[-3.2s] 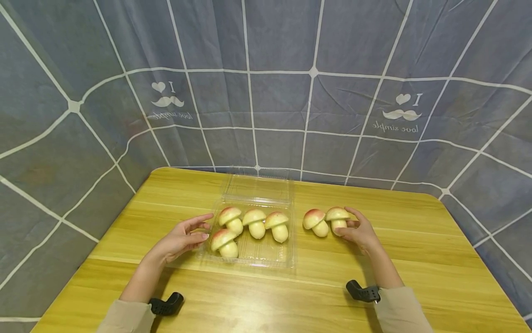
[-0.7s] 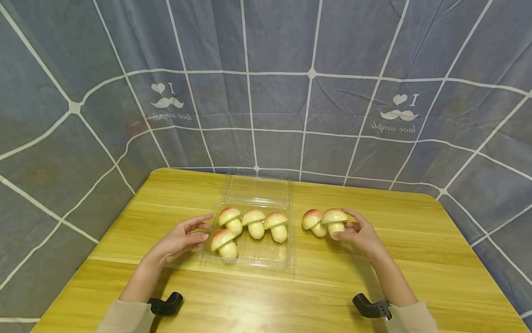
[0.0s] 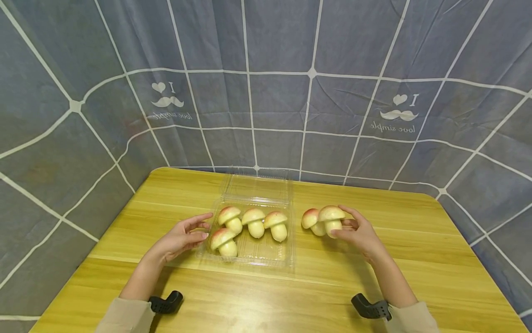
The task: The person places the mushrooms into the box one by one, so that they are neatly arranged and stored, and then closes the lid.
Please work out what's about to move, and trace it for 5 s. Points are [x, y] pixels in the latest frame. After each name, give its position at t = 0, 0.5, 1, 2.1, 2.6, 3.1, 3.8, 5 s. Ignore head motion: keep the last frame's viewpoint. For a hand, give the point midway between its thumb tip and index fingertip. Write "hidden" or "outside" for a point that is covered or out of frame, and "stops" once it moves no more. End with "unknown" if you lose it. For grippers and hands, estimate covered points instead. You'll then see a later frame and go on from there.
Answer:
yellow toy mushroom with reddish cap: [331, 219] [325, 219] [313, 220] [287, 225] [277, 227] [268, 230] [255, 235] [248, 240]
right hand: [333, 218] [326, 220] [315, 221] [287, 225] [277, 227] [269, 229] [254, 235] [248, 241]

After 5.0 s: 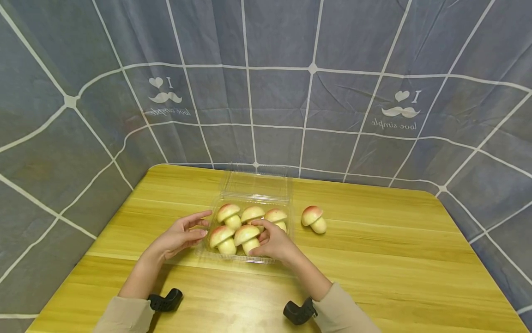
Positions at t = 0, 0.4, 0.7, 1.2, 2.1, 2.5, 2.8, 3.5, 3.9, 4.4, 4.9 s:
right hand: [247, 239] [247, 239] [247, 240] [246, 241] [246, 240] [247, 240] [249, 239] [259, 233] [275, 226] [298, 223] [311, 222]

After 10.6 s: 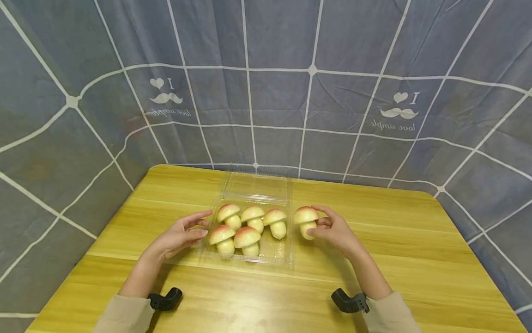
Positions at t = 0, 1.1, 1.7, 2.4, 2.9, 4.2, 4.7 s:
yellow toy mushroom with red cap: [306, 220] [286, 221] [282, 223] [277, 226] [273, 232] [274, 236] [274, 239]
right hand: [308, 219] [286, 220] [283, 222] [276, 226] [277, 229] [272, 232] [272, 237]

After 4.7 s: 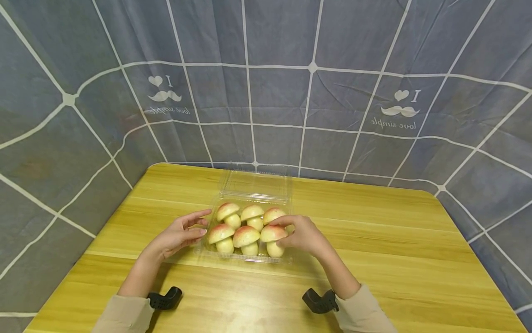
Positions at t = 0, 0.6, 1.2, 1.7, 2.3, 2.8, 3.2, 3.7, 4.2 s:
right hand: [271, 237] [271, 238] [271, 239] [272, 237] [276, 233] [285, 224] [294, 211] [294, 207] [291, 205]

